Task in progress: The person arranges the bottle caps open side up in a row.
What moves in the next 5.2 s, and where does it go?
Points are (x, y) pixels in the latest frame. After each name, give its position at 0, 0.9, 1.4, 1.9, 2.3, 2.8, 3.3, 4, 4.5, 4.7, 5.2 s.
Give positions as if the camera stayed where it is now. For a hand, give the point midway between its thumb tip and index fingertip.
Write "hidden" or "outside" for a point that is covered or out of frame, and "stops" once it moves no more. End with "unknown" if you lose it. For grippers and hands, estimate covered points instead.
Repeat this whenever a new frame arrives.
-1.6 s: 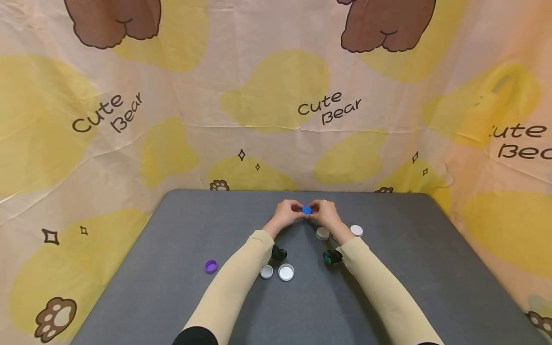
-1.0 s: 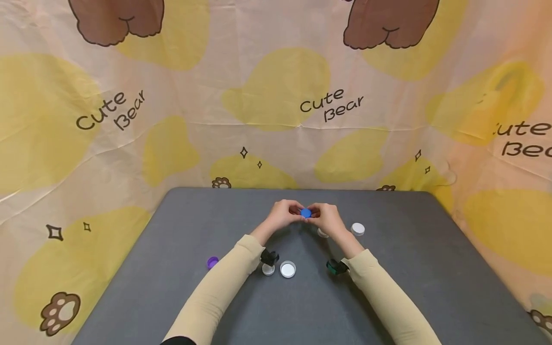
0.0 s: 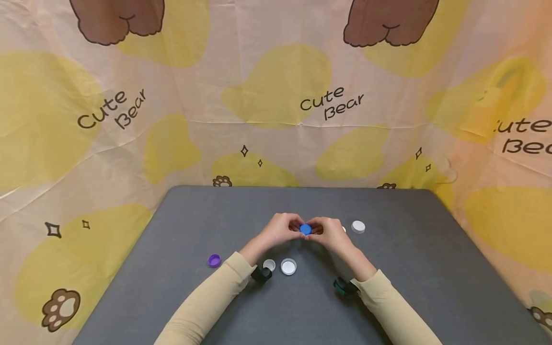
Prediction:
light blue bottle cap: (305, 229) (304, 244) (306, 251) (307, 254) (306, 255) (307, 257) (309, 258) (309, 256) (308, 258) (309, 260) (310, 263)
left hand: (303, 233) (301, 248) (302, 254) (303, 257) (303, 259) (304, 258) (306, 259) (305, 259) (304, 261) (304, 262) (306, 265)
right hand: (302, 232) (300, 247) (303, 253) (305, 256) (305, 256) (306, 257) (307, 257) (306, 259) (306, 261) (308, 262) (307, 267)

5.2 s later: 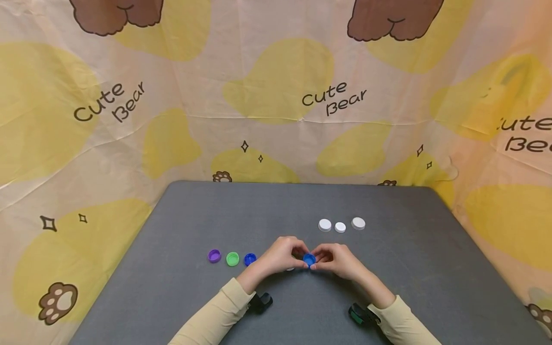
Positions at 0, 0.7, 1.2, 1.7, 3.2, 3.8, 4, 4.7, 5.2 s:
left hand: (306, 262) (305, 265) (304, 265) (304, 263) (318, 225) stops
right hand: (307, 263) (307, 266) (308, 266) (309, 266) (327, 224) stops

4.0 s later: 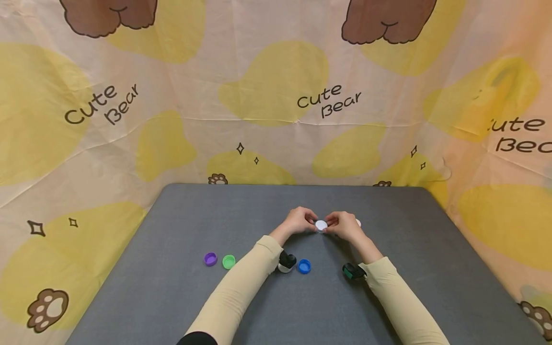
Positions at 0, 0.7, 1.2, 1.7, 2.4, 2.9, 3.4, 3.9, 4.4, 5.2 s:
large white bottle cap: (321, 225) (321, 225) (321, 225) (321, 225) (321, 225) (321, 232) (320, 237) (320, 241) (319, 244) (322, 247)
left hand: (315, 225) (316, 227) (316, 226) (315, 226) (316, 227) (317, 233) (316, 240) (316, 244) stops
right hand: (322, 226) (320, 228) (320, 227) (319, 227) (320, 228) (320, 234) (318, 241) (318, 244) (318, 245) (321, 248)

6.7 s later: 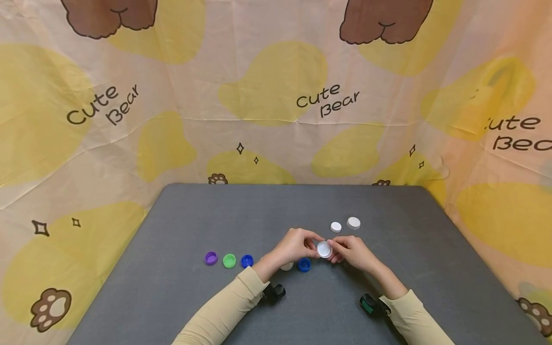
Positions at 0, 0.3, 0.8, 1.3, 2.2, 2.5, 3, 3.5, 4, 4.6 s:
large white bottle cap: (324, 249) (323, 251) (322, 250) (324, 254) (325, 258) (324, 260) stops
left hand: (320, 250) (319, 252) (318, 253) (319, 257) (322, 261) (320, 264) stops
right hand: (325, 249) (323, 249) (321, 249) (321, 259) (324, 263) (323, 264) stops

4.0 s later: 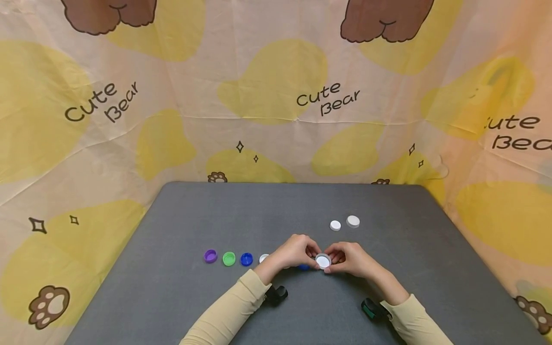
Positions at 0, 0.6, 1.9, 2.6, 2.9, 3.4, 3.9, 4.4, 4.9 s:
left hand: (317, 264) (317, 264) (324, 235) (328, 225) (330, 227) (331, 228) (331, 227) (330, 230) (330, 232)
right hand: (321, 265) (321, 265) (336, 240) (338, 231) (337, 230) (334, 230) (334, 229) (332, 232) (332, 235)

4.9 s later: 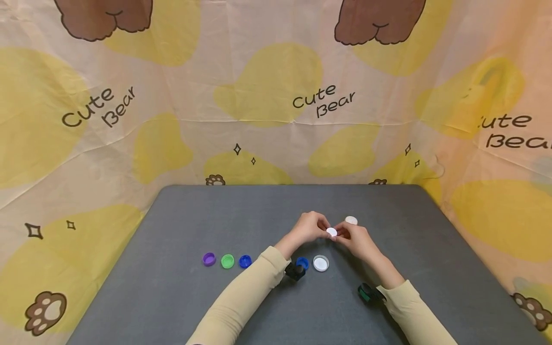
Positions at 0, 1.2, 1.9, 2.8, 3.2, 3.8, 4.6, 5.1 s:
small white bottle cap: (331, 232) (335, 245) (340, 249) (346, 251) (347, 252) (344, 252) (343, 256) (342, 259)
left hand: (328, 233) (332, 248) (337, 250) (342, 252) (344, 251) (342, 255) (341, 259) (339, 262)
right hand: (330, 236) (335, 249) (340, 250) (347, 252) (347, 253) (344, 253) (343, 260) (341, 263)

